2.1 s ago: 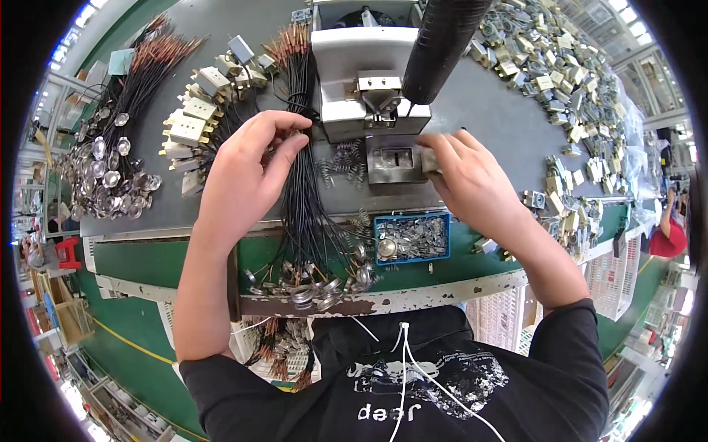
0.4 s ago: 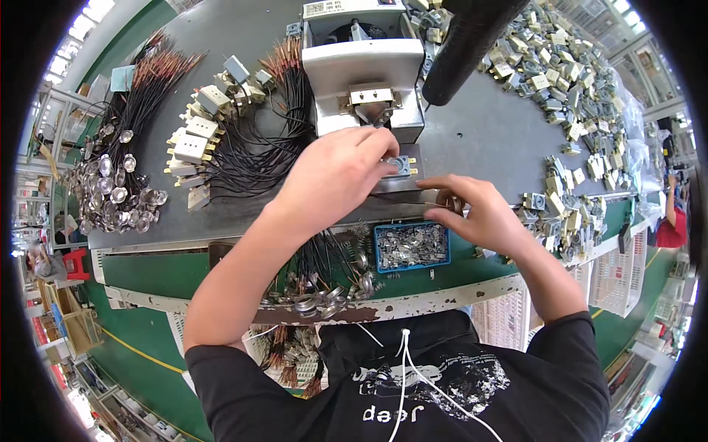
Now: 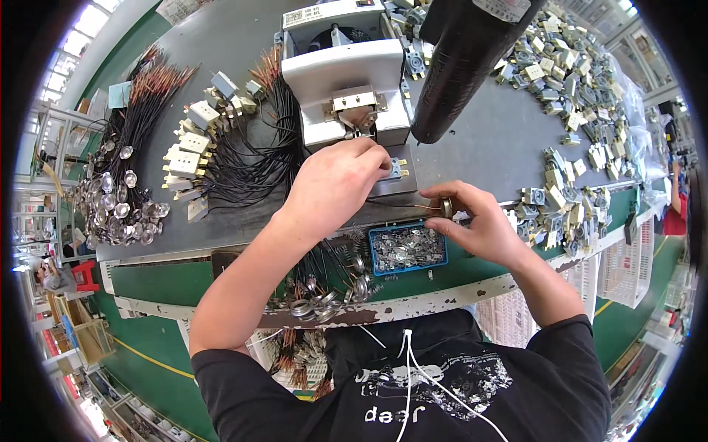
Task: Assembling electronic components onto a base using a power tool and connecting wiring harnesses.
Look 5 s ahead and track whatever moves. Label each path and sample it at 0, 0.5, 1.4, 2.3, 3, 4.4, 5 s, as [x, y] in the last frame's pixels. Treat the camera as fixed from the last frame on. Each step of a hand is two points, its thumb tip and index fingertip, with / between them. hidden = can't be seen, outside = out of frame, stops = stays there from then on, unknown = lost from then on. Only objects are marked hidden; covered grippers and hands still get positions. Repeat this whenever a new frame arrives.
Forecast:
black electric screwdriver: [467, 50] [467, 50] [467, 50] [467, 50] [532, 77] [418, 7] [504, 61]
metal disc with black lead: [446, 207] [431, 195] [399, 188] [394, 169] stops
left hand: [381, 175]/[379, 166] [364, 215]/[383, 199] [354, 205]/[360, 195] [379, 188]/[387, 160] [376, 181]/[384, 158] [373, 178]/[388, 161] [379, 179]/[382, 159]
right hand: [430, 226]/[422, 194] [427, 209]/[420, 190] [399, 202]/[381, 188] [469, 137]/[463, 90] outside [305, 13]/outside [410, 53]/[410, 44]

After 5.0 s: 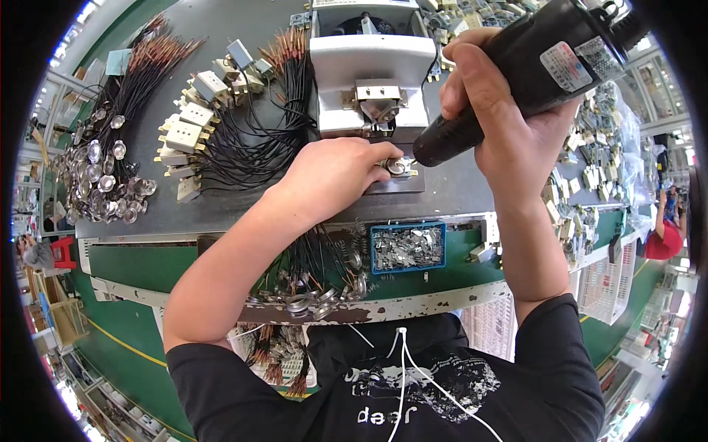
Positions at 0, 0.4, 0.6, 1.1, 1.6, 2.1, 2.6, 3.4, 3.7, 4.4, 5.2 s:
black electric screwdriver: [525, 77] [518, 76] [511, 80] [547, 90] [529, 37] [485, 26] [456, 20] [513, 41] [497, 36] [450, 19] [507, 77]
right hand: [461, 54]/[459, 46] [454, 57]/[455, 49] [439, 66]/[442, 59] [536, 36]/[524, 18] outside [422, 12]/outside outside [428, 14]/outside outside [361, 6]/outside [443, 63]/[451, 54]

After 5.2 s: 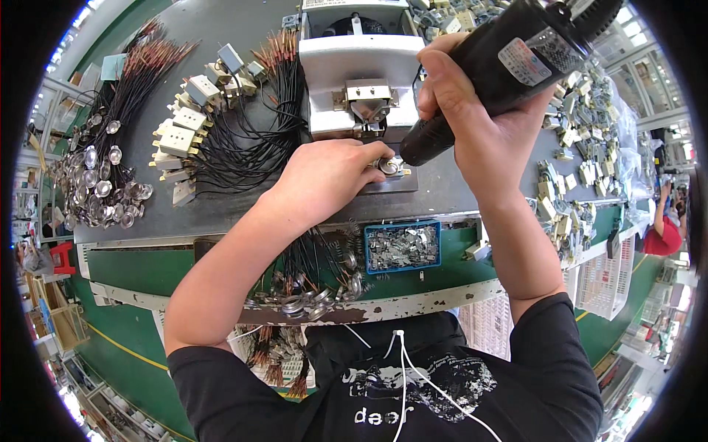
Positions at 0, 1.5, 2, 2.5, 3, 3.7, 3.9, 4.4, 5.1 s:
black electric screwdriver: [498, 72] [515, 46] [487, 23] [429, 1] [508, 48] [465, 59] [442, 55] [422, 53] [432, 57]
left hand: [379, 177]/[379, 157] [390, 252]/[393, 248] [394, 251]/[403, 245] [399, 250]/[407, 245] [366, 177]/[360, 166] [363, 184]/[365, 176] [364, 184]/[367, 178] [367, 177]/[355, 160] [369, 178]/[365, 156]
right hand: [430, 59]/[438, 50] outside [403, 4]/outside outside [414, 39]/outside [375, 73]/[405, 39] [360, 72]/[419, 26] [335, 91]/outside [354, 87]/[372, 45]

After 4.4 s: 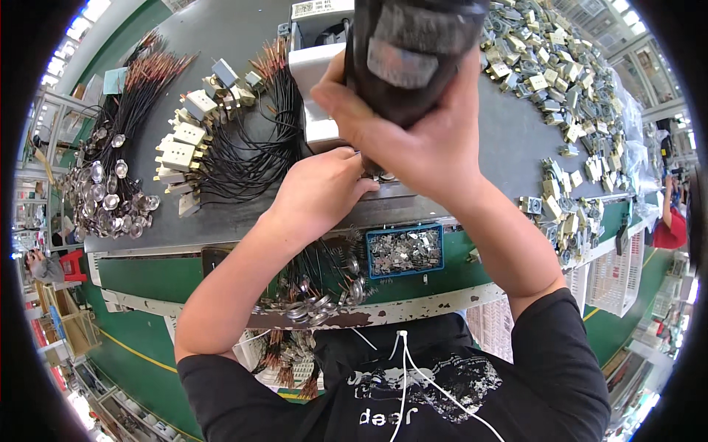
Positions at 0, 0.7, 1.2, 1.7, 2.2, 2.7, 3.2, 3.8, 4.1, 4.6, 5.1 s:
black electric screwdriver: [407, 61] [420, 63] [491, 44] [470, 40] stops
cream and gray thermostat base: [386, 176] [386, 176] [386, 176] [377, 172] [381, 178] [362, 161] [197, 101] [187, 114] stops
metal disc with black lead: hidden hidden [387, 186] [369, 169] [373, 165] [347, 153] hidden hidden hidden hidden hidden
cream and gray thermostat base: hidden hidden hidden hidden hidden hidden [522, 87] [448, 191] [418, 190] [397, 180] [387, 173]
left hand: [369, 183]/[356, 166] [370, 184]/[365, 162] [368, 207]/[388, 180] [359, 199]/[368, 150] [341, 190]/[354, 164] [334, 186]/[331, 136] [193, 122]/[189, 104] [314, 208]/[309, 196] [334, 202]/[334, 187] [322, 183]/[328, 169] [325, 186]/[333, 169]
right hand: [319, 109]/outside [342, 100]/[356, 57] [435, 14]/outside [414, 200]/[438, 143] [387, 192]/[386, 153] [405, 210]/[391, 161] [526, 91]/[518, 71] [446, 201]/[434, 153] [415, 211]/[414, 162] [404, 197]/[390, 162] [397, 186]/[389, 167]

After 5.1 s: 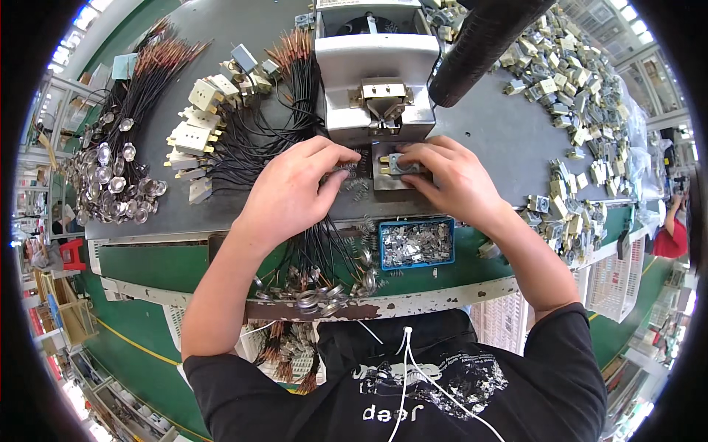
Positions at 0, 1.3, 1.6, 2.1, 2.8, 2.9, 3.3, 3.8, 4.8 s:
small coil springs: [350, 168] [369, 176] [361, 177] [363, 168] [353, 157] [354, 160] [361, 151] [351, 159] hidden
left hand: [341, 175]/[349, 158] [351, 182]/[359, 163] [351, 183]/[352, 162] [344, 172]/[353, 164] [339, 163]/[340, 151] [338, 163]/[340, 150] [338, 163]/[344, 153] [333, 164]/[337, 149] [322, 230]/[337, 218]
right hand: [411, 179]/[405, 159] [384, 180]/[380, 164] [372, 180]/[370, 162] [371, 162]/[372, 176] [367, 152]/[360, 152] [369, 147]/[363, 165] [370, 138]/[365, 163] [361, 168]/[364, 162] [380, 228]/[373, 218]

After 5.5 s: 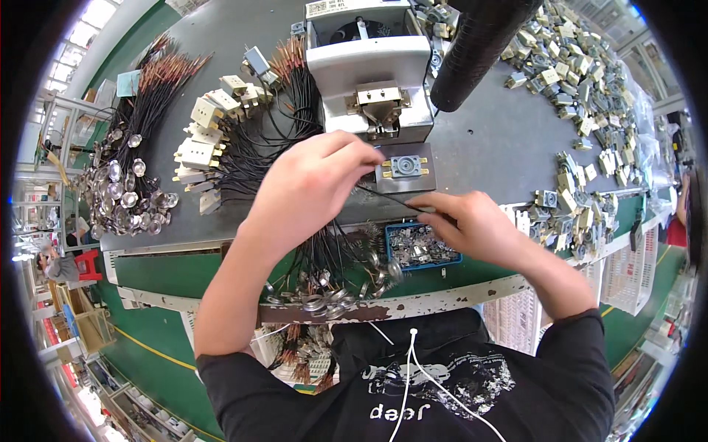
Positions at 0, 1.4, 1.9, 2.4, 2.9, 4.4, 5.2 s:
black electric screwdriver: [479, 42] [479, 42] [479, 42] [479, 42] [483, 44] [392, 12] [512, 71]
metal disc with black lead: hidden [438, 166] [425, 186] [402, 155] [401, 166] stops
left hand: [364, 173]/[362, 163] [378, 196]/[382, 187] [388, 203]/[378, 190] [396, 179]/[406, 143] [394, 179]/[400, 155] [402, 180]/[408, 156] [399, 180]/[398, 158]
right hand: [425, 220]/[412, 201] [452, 156]/[431, 141] [424, 203]/[409, 170] [499, 153]/[494, 105] outside [335, 43]/outside [445, 52]/[440, 47]

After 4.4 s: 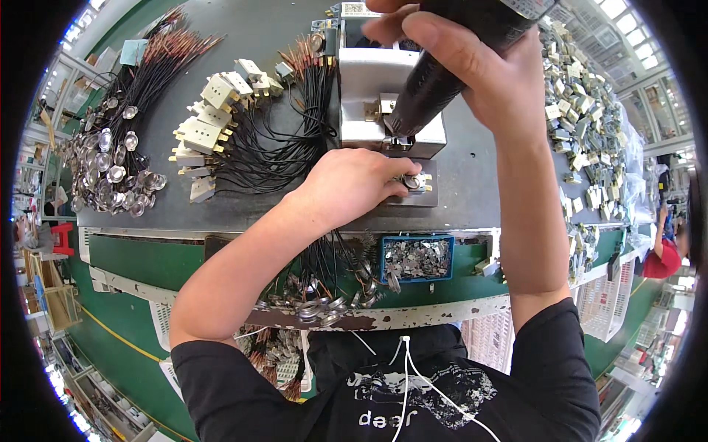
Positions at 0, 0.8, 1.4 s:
black electric screwdriver: [465, 39] [536, 110] [521, 105]
right hand: [417, 51]/outside [491, 84]/[485, 78] [459, 97]/[471, 88]

